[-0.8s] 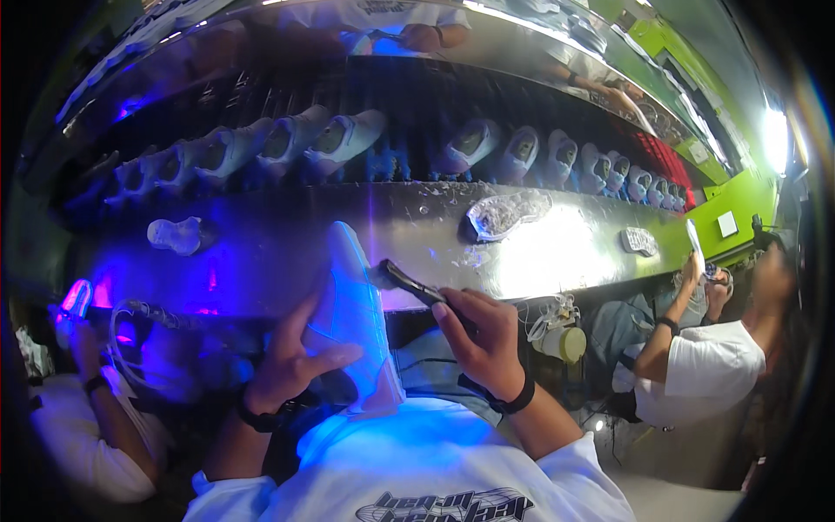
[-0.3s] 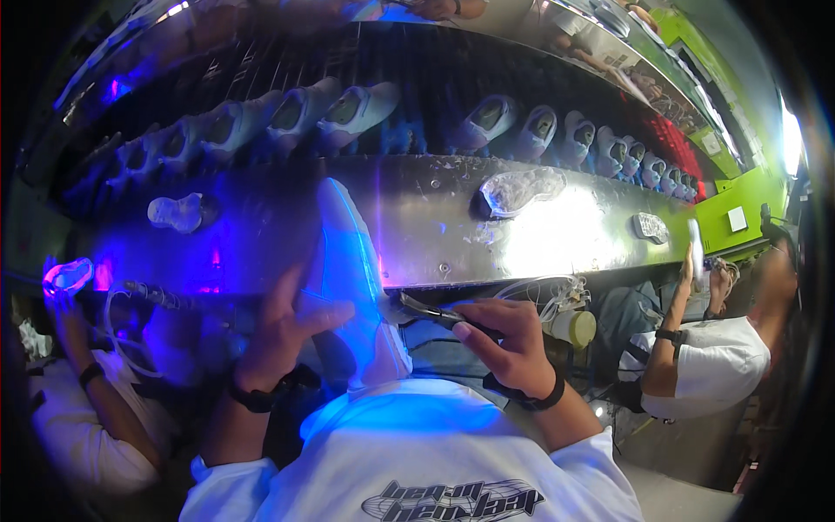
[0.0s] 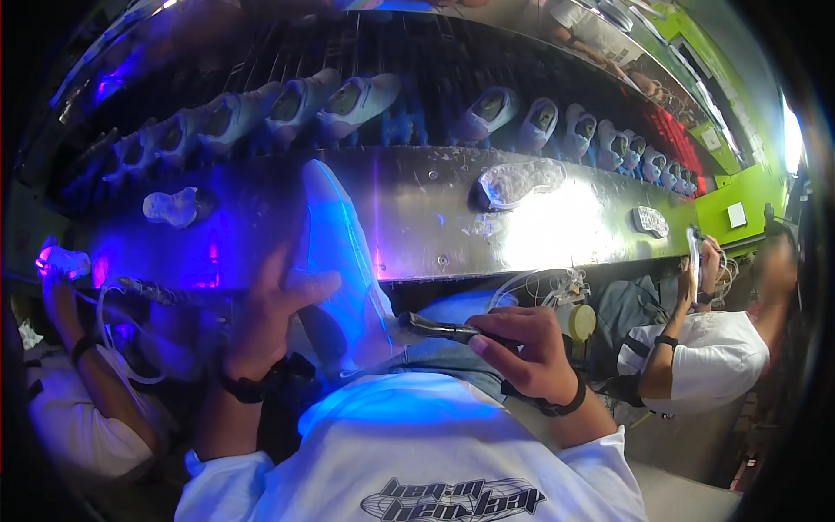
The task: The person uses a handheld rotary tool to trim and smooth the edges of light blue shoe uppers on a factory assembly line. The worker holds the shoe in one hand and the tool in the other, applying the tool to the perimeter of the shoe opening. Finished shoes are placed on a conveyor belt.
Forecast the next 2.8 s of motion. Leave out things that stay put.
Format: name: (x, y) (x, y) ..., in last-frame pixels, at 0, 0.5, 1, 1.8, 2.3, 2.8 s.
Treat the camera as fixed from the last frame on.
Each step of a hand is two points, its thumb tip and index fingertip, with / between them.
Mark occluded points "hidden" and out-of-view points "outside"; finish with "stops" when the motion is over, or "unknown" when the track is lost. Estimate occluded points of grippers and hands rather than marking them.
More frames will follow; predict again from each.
light blue shoe upper: (342, 268) (368, 276) (387, 282) (384, 280) (387, 299) (392, 242)
dark handheld brush tool: (451, 331) (478, 292) (491, 270) (493, 270) (480, 271) (491, 256)
left hand: (329, 277)/(322, 223) (334, 243)/(342, 235) (362, 282)/(361, 255) (351, 291)/(398, 336) (357, 295)/(402, 305) (356, 226)/(376, 213)
right hand: (474, 343)/(471, 327) (515, 312)/(515, 287) (536, 281)/(535, 253) (519, 281)/(511, 257) (502, 282)/(494, 270) (509, 280)/(507, 270)

